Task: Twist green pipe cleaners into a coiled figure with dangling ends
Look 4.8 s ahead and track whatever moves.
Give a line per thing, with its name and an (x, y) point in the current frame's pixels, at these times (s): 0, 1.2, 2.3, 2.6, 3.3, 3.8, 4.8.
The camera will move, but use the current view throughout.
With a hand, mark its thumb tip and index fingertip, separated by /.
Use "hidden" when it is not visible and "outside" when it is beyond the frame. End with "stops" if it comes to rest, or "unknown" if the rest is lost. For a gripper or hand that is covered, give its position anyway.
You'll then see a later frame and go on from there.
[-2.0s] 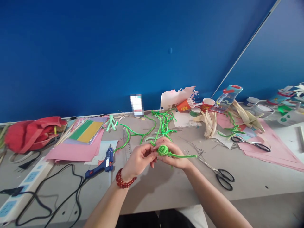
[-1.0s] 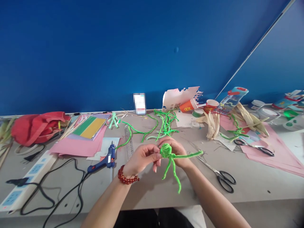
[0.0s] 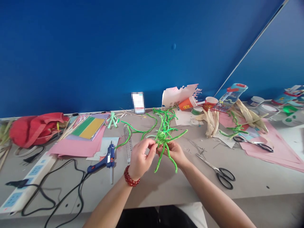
coiled green pipe cleaner figure: (162, 140) (158, 144) (164, 151) (163, 147) (162, 141) stops
left hand: (155, 145)/(155, 149) (153, 146)/(155, 150) (156, 153)/(157, 157) (151, 150)/(155, 153) (154, 146)/(154, 149) (156, 147)/(156, 151) (155, 148)/(158, 148)
right hand: (157, 151)/(159, 151) (158, 148)/(156, 151) (156, 149)/(160, 149) (155, 151)/(158, 149) (159, 148)/(159, 144) stops

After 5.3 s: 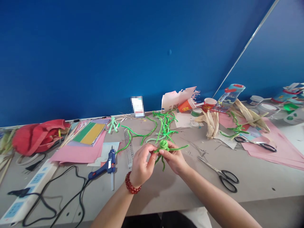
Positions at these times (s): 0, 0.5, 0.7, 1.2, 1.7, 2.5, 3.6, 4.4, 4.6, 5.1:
left hand: (155, 152)/(157, 152) (155, 152)/(157, 144) (157, 152)/(157, 145) (158, 154)/(161, 150) (154, 148)/(157, 152) (157, 151)/(162, 148) (157, 152)/(161, 151) (157, 150)/(157, 151) (157, 149)/(157, 151) (154, 148)/(154, 147)
right hand: (159, 151)/(161, 149) (160, 148)/(162, 146) (161, 148)/(166, 148) (163, 150)/(167, 152) (160, 151)/(166, 151) (162, 147)/(164, 144) (160, 149)/(165, 148) (161, 148)/(167, 150) (161, 149)/(167, 150) (161, 148)/(164, 147)

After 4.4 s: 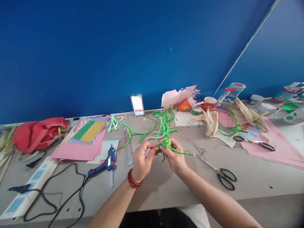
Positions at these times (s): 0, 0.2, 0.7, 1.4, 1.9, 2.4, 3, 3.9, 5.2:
coiled green pipe cleaner figure: (166, 144) (166, 145) (162, 141) (161, 142) (160, 142) (160, 142) (160, 142) (155, 139) (153, 147)
left hand: (156, 148)/(156, 149) (156, 147)/(156, 149) (153, 146)/(154, 145) (154, 147)/(155, 147) (153, 147)/(156, 147) (153, 147)/(156, 147) (154, 146)/(157, 142) (151, 144)/(150, 140) (152, 147)/(153, 139)
right hand: (161, 146)/(166, 148) (160, 147)/(166, 148) (160, 147)/(163, 145) (159, 147)/(161, 147) (158, 147)/(161, 147) (158, 147)/(161, 147) (158, 148)/(160, 146) (163, 143)/(165, 143) (155, 152)/(158, 150)

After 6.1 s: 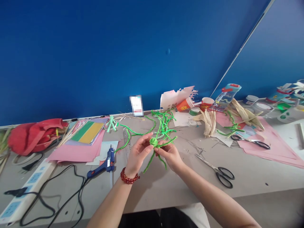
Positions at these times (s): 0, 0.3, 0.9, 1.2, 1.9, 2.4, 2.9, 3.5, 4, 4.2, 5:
coiled green pipe cleaner figure: (154, 144) (153, 145) (151, 140) (148, 139) (143, 139) (150, 147) (148, 148) (141, 144) (140, 142) (142, 142) (146, 145)
single green pipe cleaner: hidden hidden hidden hidden hidden (166, 118) (168, 111) (161, 122) (153, 144) (154, 150) (155, 167)
left hand: (152, 145)/(153, 135) (151, 144)/(154, 141) (154, 144)/(155, 141) (151, 143)/(151, 144) (150, 141)/(149, 147) (155, 149)/(156, 155) (153, 151)/(153, 157) (146, 146)/(148, 153) (144, 143)/(147, 141) (147, 144)/(149, 144) (150, 147)/(150, 151)
right hand: (155, 149)/(157, 150) (154, 150)/(157, 150) (155, 147)/(155, 146) (159, 143)/(159, 142) (161, 143)/(159, 144) (169, 123)/(169, 123) (168, 117)/(169, 119) (166, 122)/(163, 119) (154, 148)/(154, 153) (157, 150)/(151, 152) (154, 152)/(149, 152)

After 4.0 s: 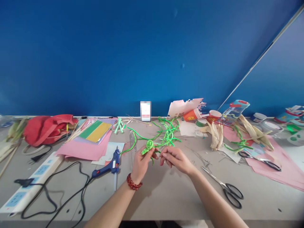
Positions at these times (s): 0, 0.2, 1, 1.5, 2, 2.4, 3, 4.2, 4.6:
coiled green pipe cleaner figure: (150, 146) (151, 146) (155, 150) (160, 154) (160, 153) (158, 153) (157, 155) (157, 154) (155, 151)
single green pipe cleaner: (162, 149) (164, 155) (164, 173) (168, 157) (169, 148) (164, 145) (161, 150) (162, 164) (158, 163)
left hand: (154, 147)/(156, 146) (156, 149)/(157, 149) (159, 152)/(158, 157) (163, 158)/(163, 160) (165, 158)/(165, 166) (163, 157)/(163, 168) (163, 159)/(164, 163) (159, 154)/(159, 156) (160, 152)/(159, 153)
right hand: (164, 154)/(162, 158) (167, 156)/(160, 158) (163, 158)/(157, 157) (166, 153)/(171, 156) (170, 151)/(172, 156) (166, 158)/(163, 155) (165, 160)/(164, 159) (162, 152)/(164, 157) (162, 152)/(163, 158)

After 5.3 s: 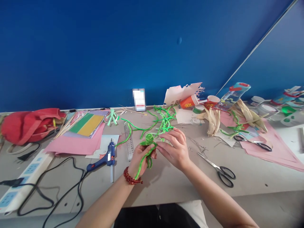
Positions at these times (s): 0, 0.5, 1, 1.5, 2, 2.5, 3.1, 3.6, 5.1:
single green pipe cleaner: (143, 161) (139, 153) (140, 132) (144, 128) (148, 128) (142, 132) (148, 129) stops
left hand: (156, 144)/(155, 146) (155, 146)/(154, 149) (155, 144)/(153, 152) (156, 146)/(155, 152) (157, 147)/(154, 151) (155, 148)/(152, 145) (155, 146)/(153, 149) stops
right hand: (159, 145)/(156, 145) (159, 147)/(155, 148) (160, 146)/(153, 147) (161, 146)/(156, 143) (159, 149)/(158, 144) (159, 148)/(158, 147) (160, 147)/(157, 149) stops

